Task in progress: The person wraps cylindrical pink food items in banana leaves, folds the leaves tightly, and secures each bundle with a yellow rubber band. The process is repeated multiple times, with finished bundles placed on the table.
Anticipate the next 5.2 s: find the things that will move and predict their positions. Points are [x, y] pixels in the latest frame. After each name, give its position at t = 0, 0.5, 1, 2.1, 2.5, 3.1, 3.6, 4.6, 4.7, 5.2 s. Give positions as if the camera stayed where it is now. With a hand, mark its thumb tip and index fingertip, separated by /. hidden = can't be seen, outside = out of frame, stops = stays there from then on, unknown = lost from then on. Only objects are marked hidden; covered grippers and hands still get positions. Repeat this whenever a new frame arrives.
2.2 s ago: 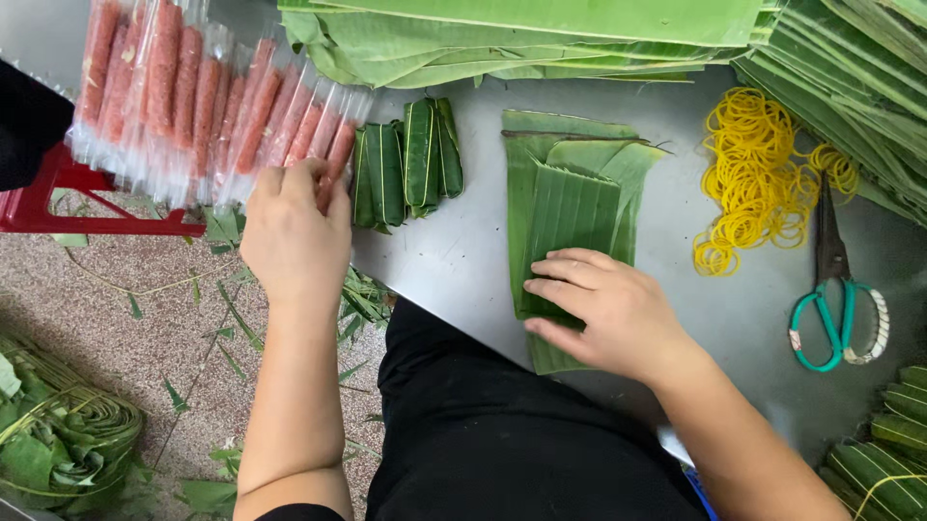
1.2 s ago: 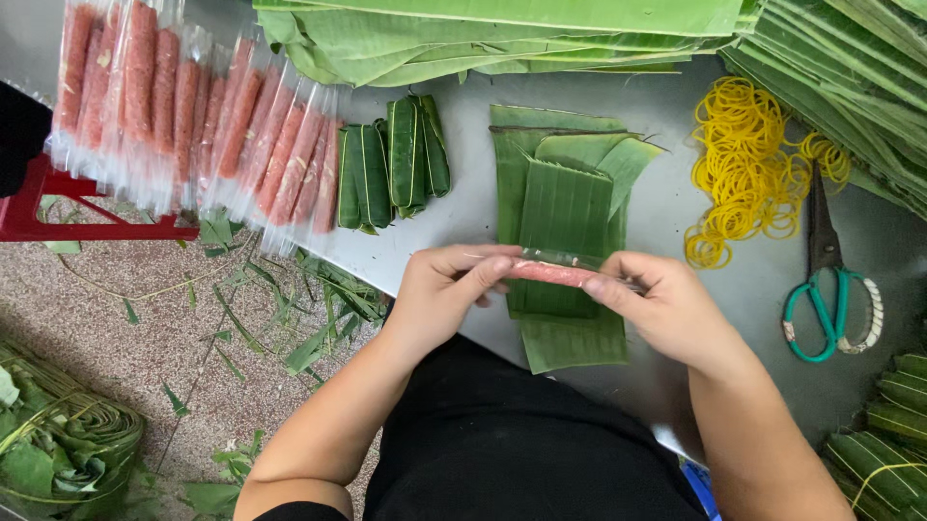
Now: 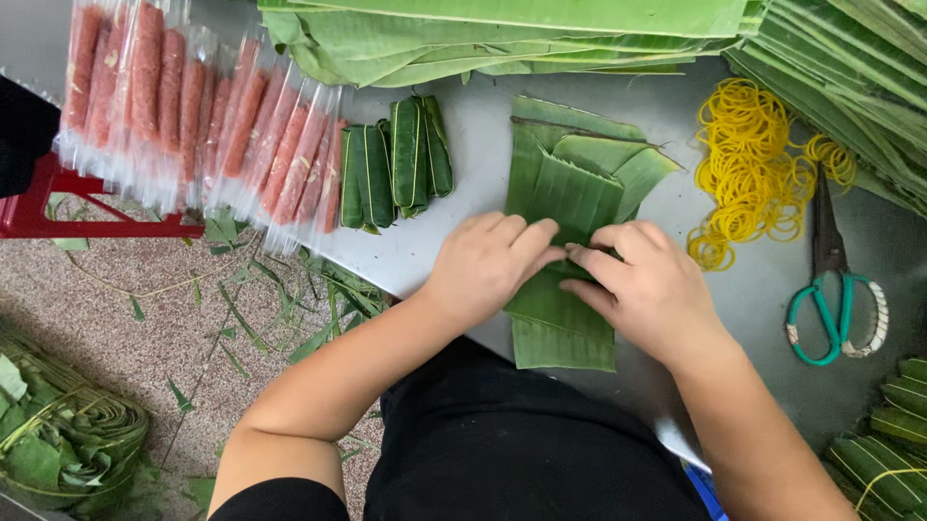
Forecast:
layered banana leaf wrapper: [571, 224] [568, 233] [566, 224] [560, 220] [558, 239] [558, 191] [555, 176] [567, 279] [557, 287] [563, 340]
left hand: [556, 259]/[551, 228] [554, 253]/[557, 231] [554, 215]/[551, 195] [545, 239]/[547, 226] [544, 269]/[542, 238] [544, 218]/[550, 176] [551, 205]/[548, 135] [548, 362]/[559, 217] [552, 360]/[542, 223] [553, 361]/[587, 275]
right hand: [571, 285]/[578, 256] [578, 258]/[582, 234] [582, 219]/[581, 200] [569, 277]/[575, 246] [567, 270]/[566, 237] [571, 212]/[577, 185] [577, 207]/[576, 156] [581, 342]/[582, 259] [569, 345]/[561, 268] [554, 362]/[540, 317]

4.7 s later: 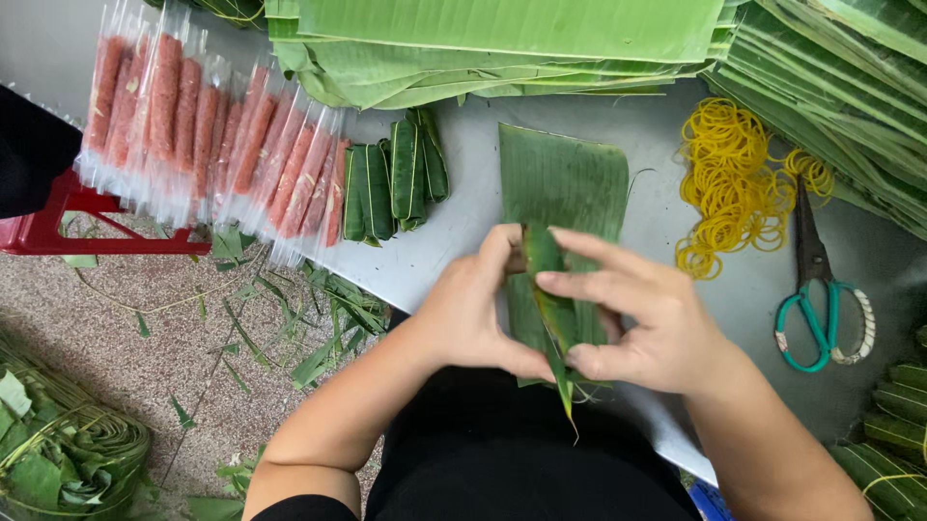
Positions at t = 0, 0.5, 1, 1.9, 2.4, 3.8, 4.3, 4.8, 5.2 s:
layered banana leaf wrapper: [552, 297] [559, 348] [566, 336] [566, 311] [590, 314] [524, 278] [512, 271] [539, 288] [531, 278]
yellow rubber band: hidden hidden hidden hidden hidden [566, 268] [549, 271] [553, 284] [510, 280]
left hand: [549, 368]/[537, 235] [549, 370]/[581, 285] [539, 321]/[577, 349] [563, 388]/[552, 247] [560, 352]/[588, 286] [494, 341]/[546, 229] [484, 327]/[524, 220] [540, 356]/[528, 230] [516, 319]/[549, 233]
right hand: [565, 353]/[555, 278] [549, 369]/[535, 326] [536, 346]/[544, 305] [605, 288]/[579, 253] [616, 292]/[588, 286] [588, 268]/[583, 263] [558, 276]/[554, 266] [581, 313]/[572, 317] [538, 344]/[543, 334]

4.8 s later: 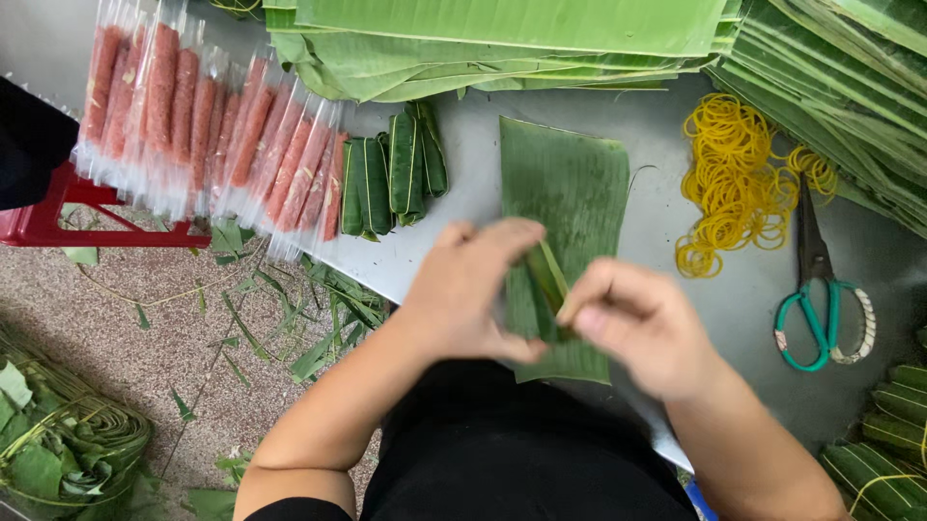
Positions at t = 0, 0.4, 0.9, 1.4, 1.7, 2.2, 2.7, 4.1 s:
layered banana leaf wrapper: [542, 287] [534, 276] [525, 334] [549, 303] [510, 369] hidden hidden hidden
yellow rubber band: [556, 282] [512, 278] [531, 348] [528, 301] [491, 357] hidden hidden hidden
yellow rubber band: hidden hidden [574, 273] [577, 317] [525, 368] hidden hidden hidden
dark banana leaf with brown edge: hidden hidden hidden hidden hidden hidden [557, 97] [528, 175]
broad torn banana leaf piece: hidden hidden hidden hidden hidden hidden [904, 71] [863, 139]
left hand: [541, 355]/[531, 227] [518, 318]/[552, 230] [561, 350]/[510, 285] [557, 364]/[543, 229] [482, 426]/[535, 285] [390, 247]/[381, 172] [470, 115]/[496, 101] [491, 151]/[528, 139]
right hand: [584, 313]/[575, 316] [540, 343]/[545, 333] [580, 290]/[556, 230] [570, 321]/[549, 267] [579, 292]/[552, 286] [890, 89]/outside [565, 287]/[577, 282] [642, 222]/[629, 240]

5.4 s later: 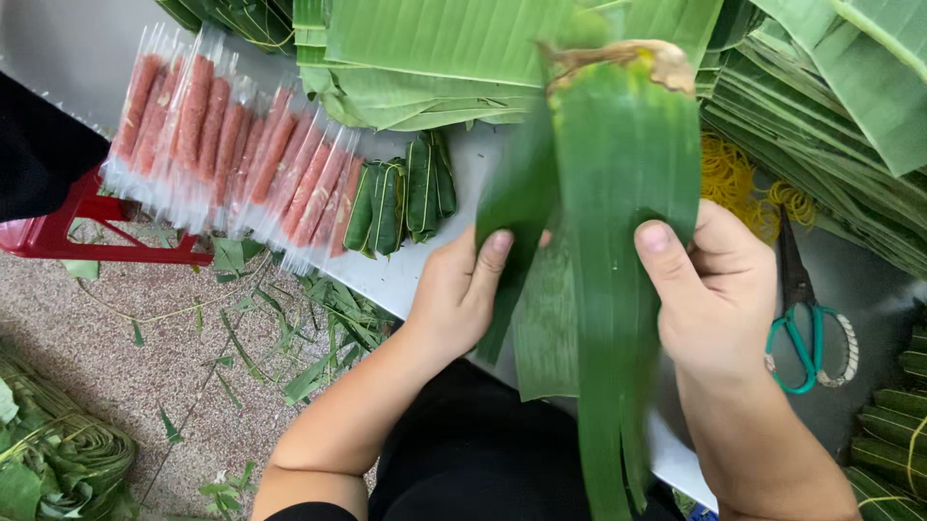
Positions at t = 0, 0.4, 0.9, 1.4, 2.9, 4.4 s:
pink meat stick in plastic wrap: [346, 205] [346, 205] [346, 205] [346, 205] [345, 179] [546, 288]
rectangular banana leaf sheet: [547, 318] [547, 318] [547, 318] [547, 318] [537, 262] [562, 258]
dark banana leaf with brown edge: [616, 232] [586, 261] [549, 321] [558, 318] [539, 258] [547, 252]
left hand: [513, 245]/[539, 238] [564, 313]/[591, 283] [551, 294]/[564, 288] [556, 336]/[540, 297] [345, 197]/[332, 185] [528, 292]/[541, 273]
right hand: [650, 231]/[636, 213] [628, 229]/[640, 160] [586, 305]/[585, 275] [596, 325]/[583, 298] [536, 344]/[506, 303] [567, 305]/[542, 299]

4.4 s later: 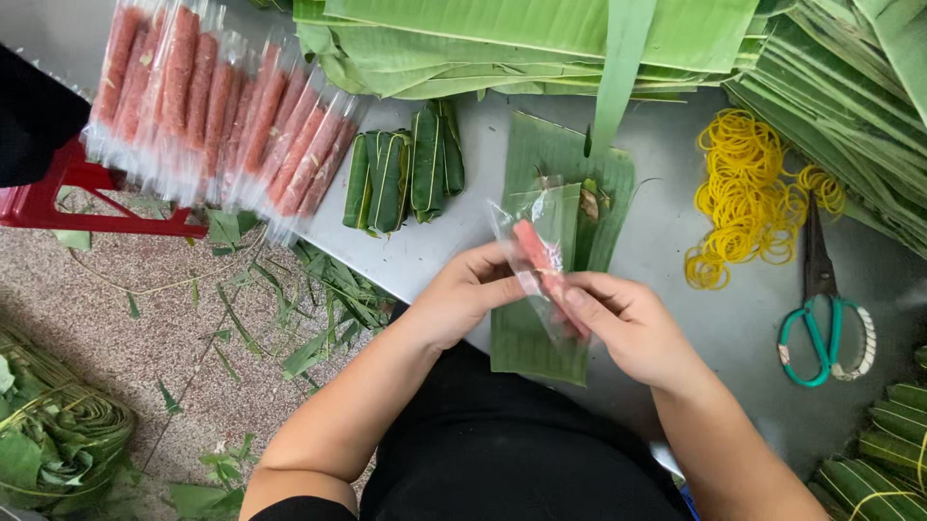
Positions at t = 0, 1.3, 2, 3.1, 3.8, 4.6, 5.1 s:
pink meat stick in plastic wrap: [550, 278] [545, 293] [542, 289] [541, 294] [555, 300] [546, 296] hidden
left hand: [531, 281]/[545, 260] [502, 287]/[508, 271] [510, 288]/[518, 270] [523, 288]/[532, 281] [494, 294]/[503, 290] [537, 321]/[538, 295] [537, 319]/[544, 291]
right hand: [572, 293]/[545, 287] [593, 309]/[576, 311] [576, 330]/[579, 301] [573, 310]/[558, 290] [599, 306]/[599, 328] [564, 327]/[559, 298] [561, 317]/[570, 294]

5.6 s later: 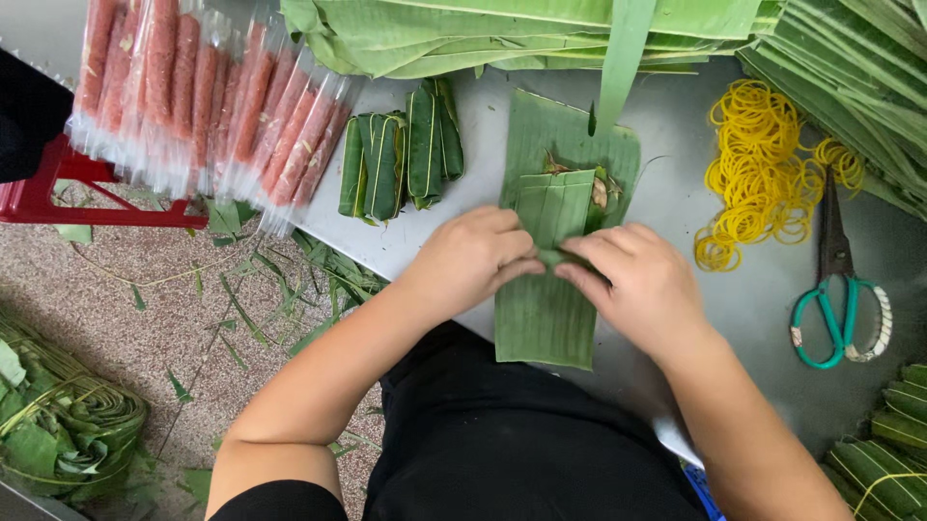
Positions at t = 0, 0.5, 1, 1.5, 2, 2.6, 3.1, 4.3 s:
rectangular banana leaf sheet: [550, 297] [550, 297] [567, 237] [580, 217] [574, 204] [573, 185] [565, 162] [552, 227]
dark banana leaf with brown edge: [555, 217] [564, 192] [557, 223] [549, 278] [569, 268] hidden hidden hidden
left hand: [538, 272]/[525, 257] [550, 232]/[548, 212] [533, 356]/[541, 338] [523, 352]/[526, 327] [549, 280]/[546, 261] [549, 268]/[547, 242] [553, 226]/[552, 200] [561, 256]/[565, 191]
right hand: [559, 270]/[567, 247] [567, 235]/[569, 213] [569, 266]/[569, 237] [559, 352]/[562, 296] [565, 322]/[572, 292] [567, 281]/[569, 252] [564, 243]/[568, 214] [596, 235]/[580, 163]

